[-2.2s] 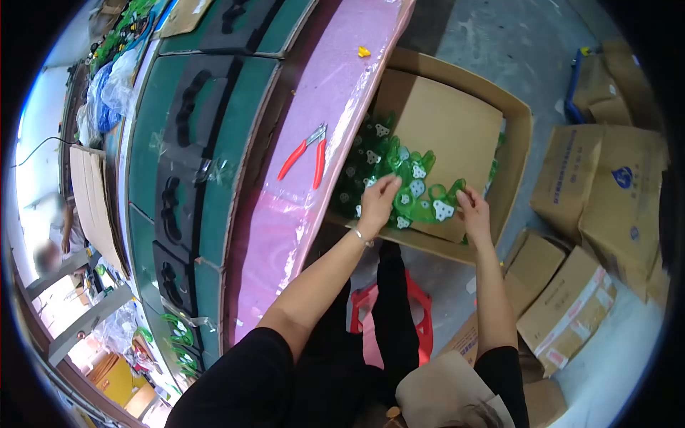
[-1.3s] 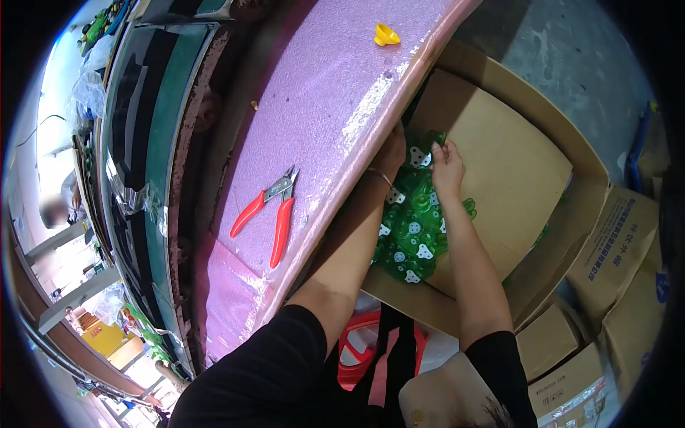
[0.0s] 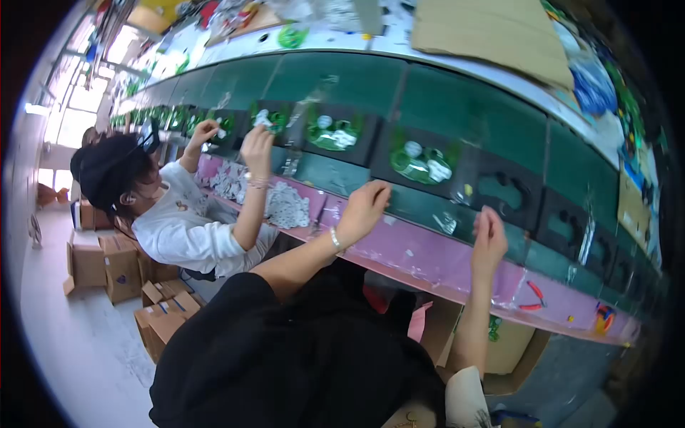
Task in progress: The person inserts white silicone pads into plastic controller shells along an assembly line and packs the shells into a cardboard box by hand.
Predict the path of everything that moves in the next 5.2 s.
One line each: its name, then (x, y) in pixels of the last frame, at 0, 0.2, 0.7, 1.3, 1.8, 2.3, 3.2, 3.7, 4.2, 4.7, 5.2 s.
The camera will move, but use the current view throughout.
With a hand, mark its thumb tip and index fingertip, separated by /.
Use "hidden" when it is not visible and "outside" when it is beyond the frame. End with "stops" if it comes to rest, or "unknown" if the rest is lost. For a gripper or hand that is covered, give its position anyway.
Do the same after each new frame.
green translucent controller shell: (421, 164) (421, 164) (426, 164) (336, 135) (343, 136) (320, 129) (286, 124) (290, 122) (292, 109) (295, 128) (300, 134)
green translucent controller shell: (332, 133) (332, 133) (332, 133) (332, 133) (332, 133) (332, 133) (332, 133) (332, 133) (332, 133) (301, 136) (308, 141)
left hand: (389, 193)/(388, 192) (382, 159)/(379, 153) (399, 141)/(391, 144) (305, 115)/(301, 120) (313, 115)/(315, 118) (285, 111)/(291, 115) (260, 110)/(266, 111) (268, 109)/(274, 111) (270, 92)/(277, 94) (274, 112)/(281, 114) (280, 118)/(286, 120)
right hand: (483, 217)/(483, 210) (460, 158)/(469, 154) (460, 150)/(466, 154) (366, 118)/(372, 120) (373, 123)/(383, 121) (353, 111)/(361, 110) (304, 105)/(313, 105) (306, 105)/(315, 106) (306, 87)/(315, 92) (310, 110)/(320, 112) (318, 116)/(328, 115)

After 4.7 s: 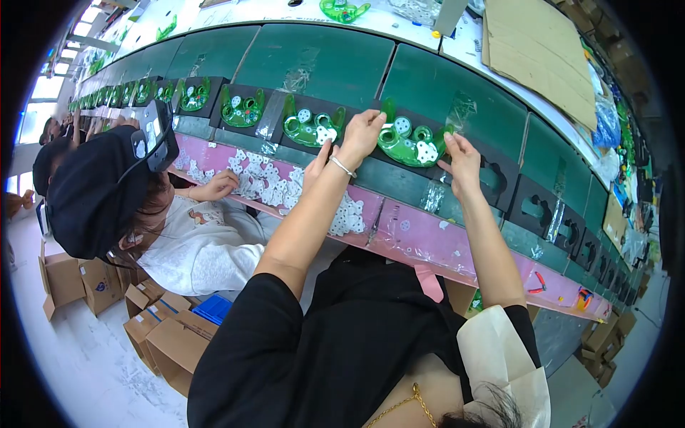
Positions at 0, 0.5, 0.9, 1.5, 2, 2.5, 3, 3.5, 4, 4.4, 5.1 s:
green translucent controller shell: (412, 144) (415, 151) (428, 155) (519, 328) (512, 339) (523, 293) (521, 284) (522, 285) (526, 290) hidden hidden
green translucent controller shell: (409, 150) (411, 154) (444, 163) (532, 345) (514, 341) (528, 301) (527, 294) (527, 295) hidden hidden hidden
left hand: (384, 115)/(381, 115) (388, 123)/(386, 123) (397, 130)/(395, 126) (529, 308)/(526, 301) (523, 328)/(520, 323) (535, 288)/(536, 281) (533, 279)/(536, 270) (534, 278)/(531, 272) (517, 329)/(521, 322) (519, 339)/(518, 335) (402, 160)/(383, 139)
right hand: (447, 135)/(446, 133) (450, 142)/(447, 137) (468, 155)/(470, 146) (524, 344)/(526, 337) (507, 348)/(506, 344) (525, 301)/(523, 298) (522, 291)/(520, 290) (524, 292)/(522, 290) (514, 314)/(514, 309) (510, 326)/(507, 322) (438, 149)/(442, 141)

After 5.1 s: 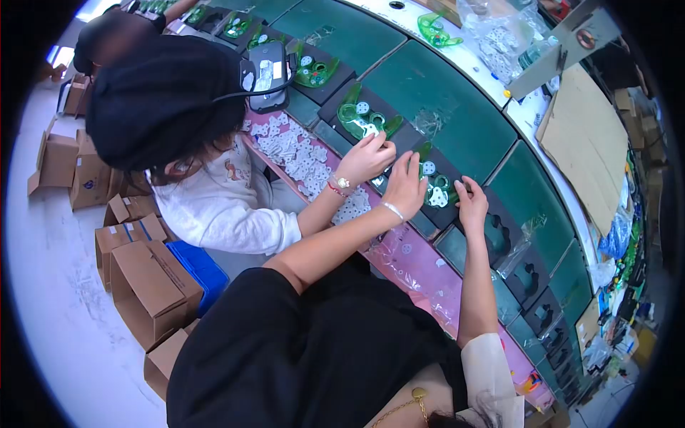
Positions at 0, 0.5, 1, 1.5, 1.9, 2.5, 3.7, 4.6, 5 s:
green translucent controller shell: (435, 188) (438, 186) (379, 130) (382, 141) (388, 144) (491, 268) (483, 356) stops
green translucent controller shell: (364, 121) (364, 121) (371, 133) (378, 144) (385, 146) (492, 273) (484, 359) (484, 357) hidden
left hand: (425, 179)/(416, 156) (424, 162)/(420, 140) (355, 103)/(354, 98) (363, 111)/(360, 107) (370, 114)/(369, 105) (502, 230)/(504, 219) (501, 354)/(499, 346) (495, 356)/(502, 346) (451, 391)/(454, 390)
right hand: (458, 184)/(464, 179) (468, 190)/(468, 185) (412, 124)/(415, 122) (412, 135)/(418, 134) (421, 142)/(426, 139) (512, 282)/(514, 273) (485, 365)/(485, 363) (483, 354)/(483, 354) (461, 369)/(459, 365)

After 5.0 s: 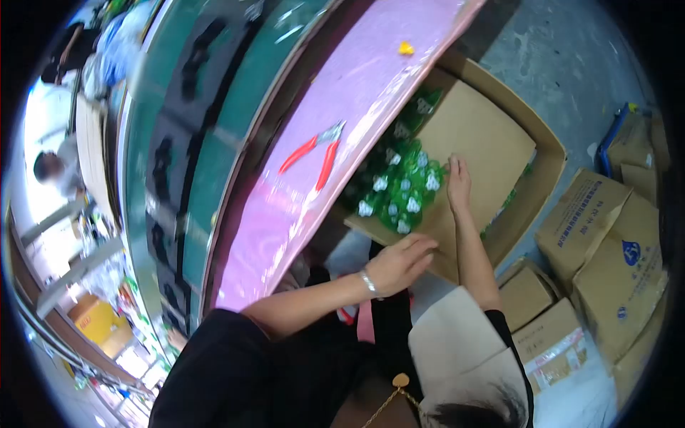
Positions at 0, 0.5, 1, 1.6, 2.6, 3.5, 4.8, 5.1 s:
green controller shell with colored buttons: (133, 277) (133, 277) (133, 277) (133, 277) (133, 277) (135, 288) (175, 349) (189, 353)
left hand: (426, 259)/(434, 242) (224, 361)/(231, 359) (184, 369)/(187, 364) (183, 365)/(184, 360) (186, 347)/(189, 342) (198, 349)/(201, 344) (179, 356)/(182, 348) (193, 357)/(197, 349)
right hand: (453, 159)/(451, 157) (251, 335)/(253, 324) (174, 347)/(174, 342) (157, 318)/(159, 313) (143, 298)/(147, 296) (130, 281)/(133, 280) (159, 336)/(163, 333) (172, 342)/(175, 338)

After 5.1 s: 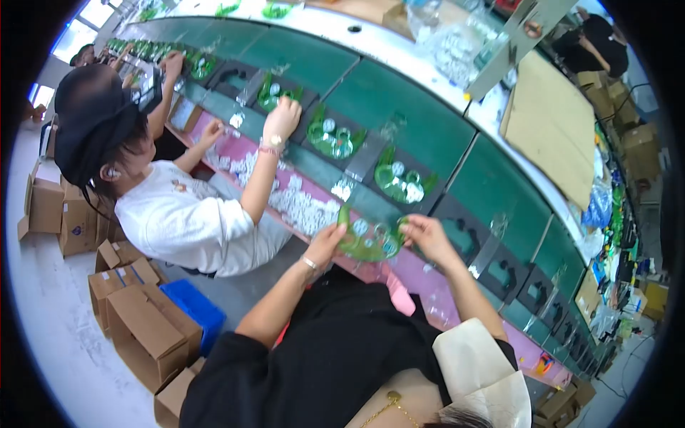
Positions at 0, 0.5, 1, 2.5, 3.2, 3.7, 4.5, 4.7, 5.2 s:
green controller shell with colored buttons: (370, 241) (349, 236) (339, 217) (367, 238) (370, 232) (366, 226) (371, 222) (374, 223) (382, 221)
small gray button: hidden hidden hidden (414, 245) (393, 244) (391, 237) (394, 232) (398, 234) (406, 230)
left hand: (343, 228)/(350, 228) (323, 231)/(329, 227) (314, 216)/(319, 212) (330, 233)/(339, 225) (332, 227)/(340, 221) (329, 221)/(339, 215) (334, 218)/(343, 211) (337, 219)/(346, 212) (345, 218)/(353, 207)
right hand: (402, 228)/(399, 224) (427, 126)/(422, 125) (432, 79)/(437, 77) (417, 251)/(416, 237) (398, 247)/(398, 238) (402, 238)/(415, 218) (399, 242)/(405, 228) (402, 242)/(403, 232) (410, 238)/(412, 225)

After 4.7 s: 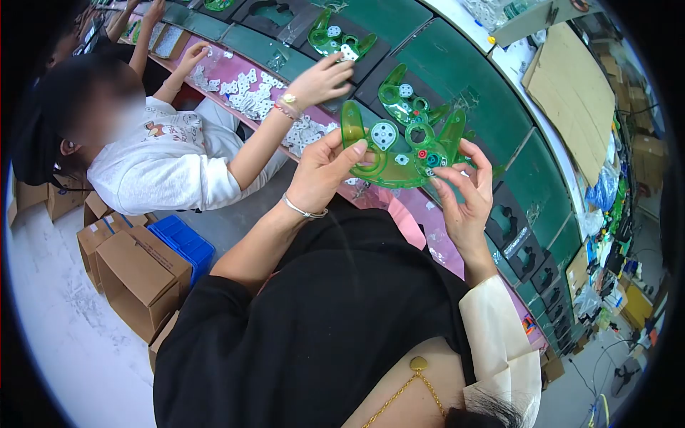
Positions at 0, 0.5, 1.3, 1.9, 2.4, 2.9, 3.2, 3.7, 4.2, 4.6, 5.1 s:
green controller shell with colored buttons: (402, 156) (411, 154) (406, 157) (396, 145) (396, 138) (399, 138) (399, 135) (403, 135) (407, 135) (408, 134) (387, 34)
small gray button: (430, 172) (439, 170) (458, 177) (455, 158) (444, 152) (426, 149) (432, 147) (432, 146) (435, 148) (437, 146) hidden
left hand: (360, 146)/(370, 139) (370, 147)/(377, 134) (364, 148)/(374, 137) (354, 138)/(364, 130) (354, 129)/(362, 121) stops
right hand: (433, 182)/(437, 171) (442, 178)/(448, 165) (451, 181)/(463, 174) (465, 166)/(460, 148) (441, 161)/(450, 149) (422, 153)/(437, 146) (429, 156)/(440, 146) (432, 155)/(439, 139) (436, 158)/(442, 141) (446, 162)/(461, 143) (459, 155)/(462, 144)

